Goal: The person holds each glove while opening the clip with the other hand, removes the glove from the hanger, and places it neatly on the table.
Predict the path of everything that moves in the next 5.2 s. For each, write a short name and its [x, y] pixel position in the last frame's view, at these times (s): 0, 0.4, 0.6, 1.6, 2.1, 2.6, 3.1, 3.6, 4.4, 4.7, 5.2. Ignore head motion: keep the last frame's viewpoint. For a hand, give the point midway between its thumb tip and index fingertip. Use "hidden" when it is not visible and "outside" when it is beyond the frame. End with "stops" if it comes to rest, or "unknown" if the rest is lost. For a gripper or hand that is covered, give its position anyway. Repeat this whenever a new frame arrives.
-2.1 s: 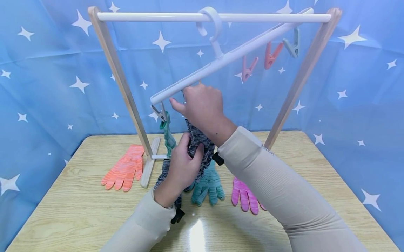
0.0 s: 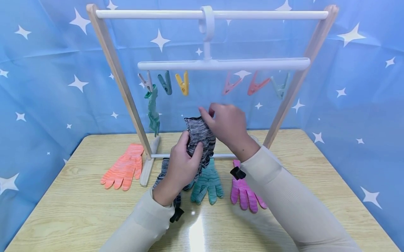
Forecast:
black and gray striped glove: [201, 142] [202, 141] [202, 141] [201, 140] [202, 141] [204, 142] [205, 142] [208, 146] [193, 151] [186, 154] [169, 166]
left hand: [206, 139] [205, 140] [206, 140] [204, 138] [206, 140] [207, 140] [208, 139] [210, 144] [194, 146] [187, 145] [170, 155]
right hand: [210, 115] [226, 126] [233, 130] [267, 148] [271, 150] stops

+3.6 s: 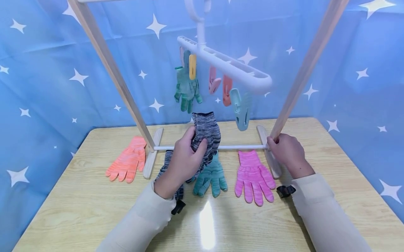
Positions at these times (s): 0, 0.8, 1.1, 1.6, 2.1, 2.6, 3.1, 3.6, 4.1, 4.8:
black and gray striped glove: [208, 139] [195, 145] [188, 148] [173, 161] [158, 177] [145, 189] [135, 204] [130, 210] [130, 211] [134, 214]
left hand: [210, 138] [194, 139] [187, 139] [169, 149] [156, 169] [144, 176] [135, 185] [132, 193] [132, 197] [131, 197]

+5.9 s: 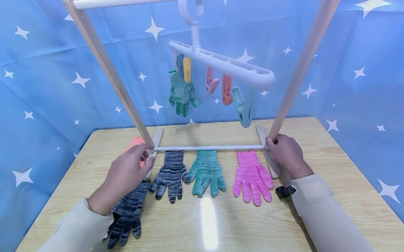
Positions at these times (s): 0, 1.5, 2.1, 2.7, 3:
left hand: [160, 154] [182, 107] [179, 95] [178, 88] unknown

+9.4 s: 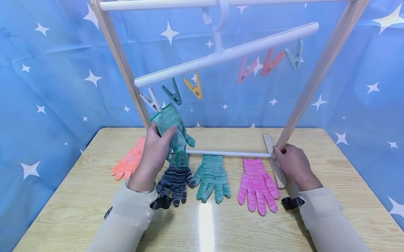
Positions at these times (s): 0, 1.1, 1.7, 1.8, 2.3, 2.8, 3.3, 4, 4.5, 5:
green knit glove: [175, 133] [178, 135] [179, 136] [179, 136] [179, 137] [180, 136] [183, 138] [184, 138] stops
left hand: [173, 122] [172, 120] [178, 124] [175, 123] [171, 125] [171, 126] [175, 126] [185, 129] [187, 128] [191, 134]
right hand: [281, 151] [280, 152] [288, 151] [288, 152] [277, 159] [270, 155] [251, 154] [234, 144] [219, 131] [192, 112]

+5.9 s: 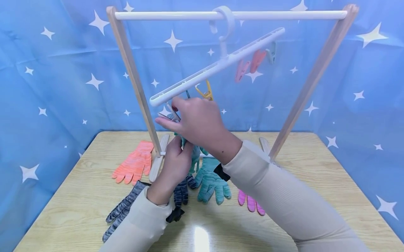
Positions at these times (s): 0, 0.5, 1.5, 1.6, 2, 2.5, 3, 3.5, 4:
green knit glove: [195, 155] [195, 155] [195, 152] [196, 153] [196, 153] [198, 153] [201, 155] [203, 157] [206, 163]
left hand: [197, 140] [196, 142] [196, 146] [197, 146] [199, 145] [201, 146] [203, 149] [204, 151] [209, 157]

